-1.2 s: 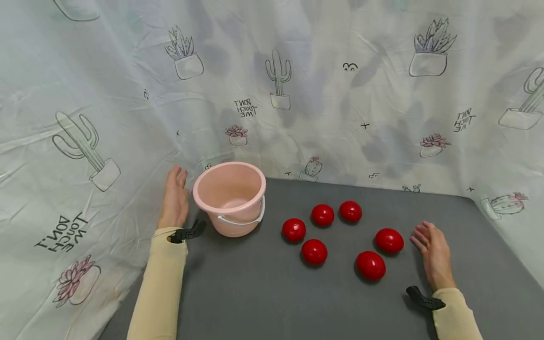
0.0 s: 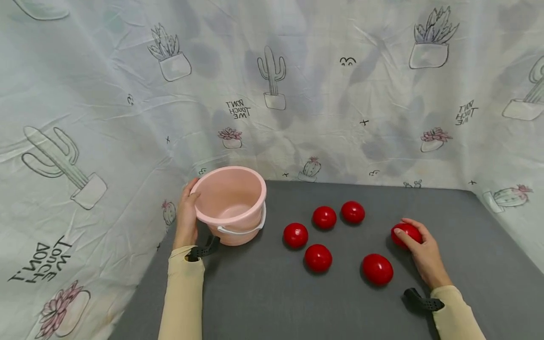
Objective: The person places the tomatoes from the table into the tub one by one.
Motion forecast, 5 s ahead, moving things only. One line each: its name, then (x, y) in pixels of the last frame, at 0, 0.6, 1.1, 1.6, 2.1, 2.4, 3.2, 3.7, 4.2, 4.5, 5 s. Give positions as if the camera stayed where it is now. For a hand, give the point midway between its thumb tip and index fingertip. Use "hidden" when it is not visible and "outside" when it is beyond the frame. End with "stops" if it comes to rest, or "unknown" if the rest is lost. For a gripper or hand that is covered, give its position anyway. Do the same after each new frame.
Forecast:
red tomato: (405, 235) (399, 185) (365, 148) (318, 132) (271, 136) (245, 143) (221, 162) (219, 181) (222, 190) (232, 211) (232, 211)
right hand: (399, 225) (401, 172) (362, 134) (311, 121) (263, 128) (237, 135) (213, 160) (209, 187) (216, 201) (211, 198) (208, 196)

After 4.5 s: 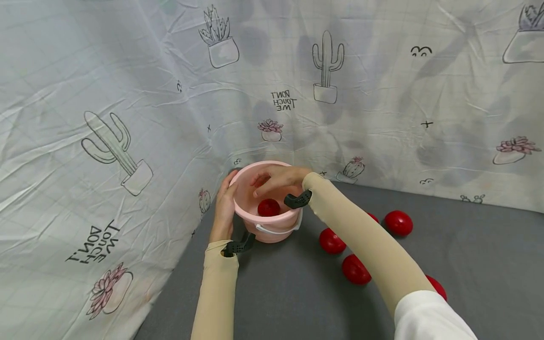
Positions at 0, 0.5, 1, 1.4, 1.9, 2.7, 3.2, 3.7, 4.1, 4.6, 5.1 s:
red tomato: (436, 289) (436, 289) (436, 289) (436, 289) (436, 289) (436, 289) (436, 289) (432, 291) (432, 286) (445, 280) (451, 267)
right hand: (250, 193) (248, 191) (251, 177) (289, 167) (404, 183) (428, 263) (417, 273) (412, 278) (410, 274) (425, 268) (432, 254)

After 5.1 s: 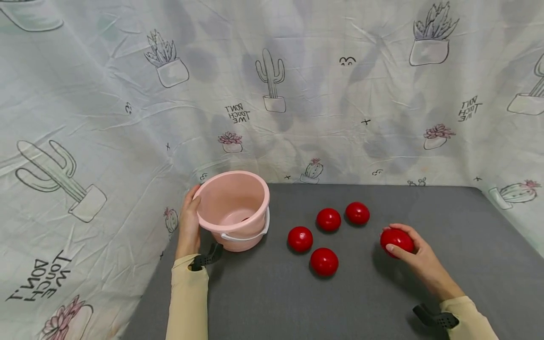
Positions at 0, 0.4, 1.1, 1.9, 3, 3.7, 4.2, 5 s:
red tomato: (396, 242) (387, 225) (367, 184) (337, 137) (262, 130) (228, 157) (224, 179) (225, 196)
right hand: (387, 235) (379, 219) (359, 176) (327, 127) (249, 120) (216, 150) (210, 178) (209, 201)

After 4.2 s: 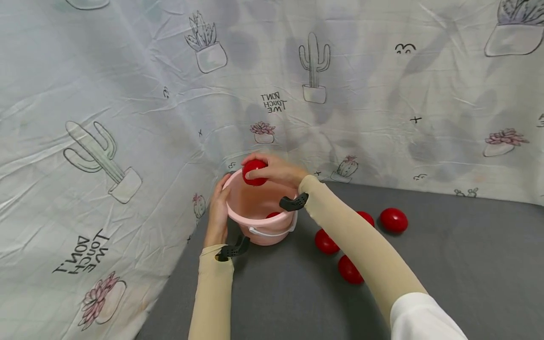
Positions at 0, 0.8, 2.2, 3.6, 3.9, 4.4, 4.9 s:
red tomato: (255, 172) (253, 189) (270, 205) stops
red tomato: (394, 221) (394, 221) hidden (394, 216) (395, 214) (395, 214) (405, 213)
right hand: (241, 170) (239, 194) (318, 153) (385, 207) (382, 209) (381, 211) (395, 205)

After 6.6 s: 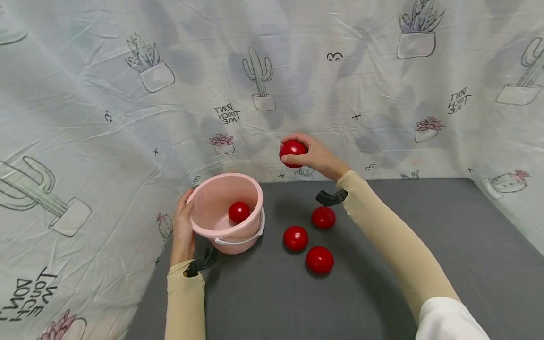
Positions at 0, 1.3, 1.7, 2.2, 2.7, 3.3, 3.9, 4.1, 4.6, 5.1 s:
red tomato: (292, 153) (221, 174) (221, 193) (224, 202) (223, 227) stops
right hand: (280, 150) (207, 171) (207, 196) (212, 212) (204, 200) (202, 195) (250, 154) (286, 166) (322, 237) (314, 256)

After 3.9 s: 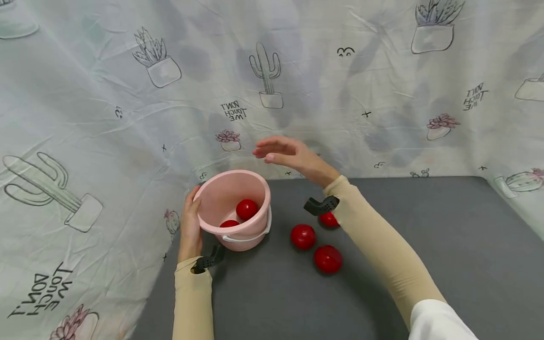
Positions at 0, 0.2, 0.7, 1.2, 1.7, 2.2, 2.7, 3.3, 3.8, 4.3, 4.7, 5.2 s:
red tomato: (328, 259) (328, 259) (328, 259) (328, 259) (330, 260) (332, 262) (335, 258) (328, 239) (321, 185) (300, 145) (277, 137) (252, 139)
right hand: (258, 153) (294, 166) (330, 237) (321, 256) (317, 265) (318, 266) (320, 261) (315, 242) (307, 185) (289, 143) (265, 135) (241, 138)

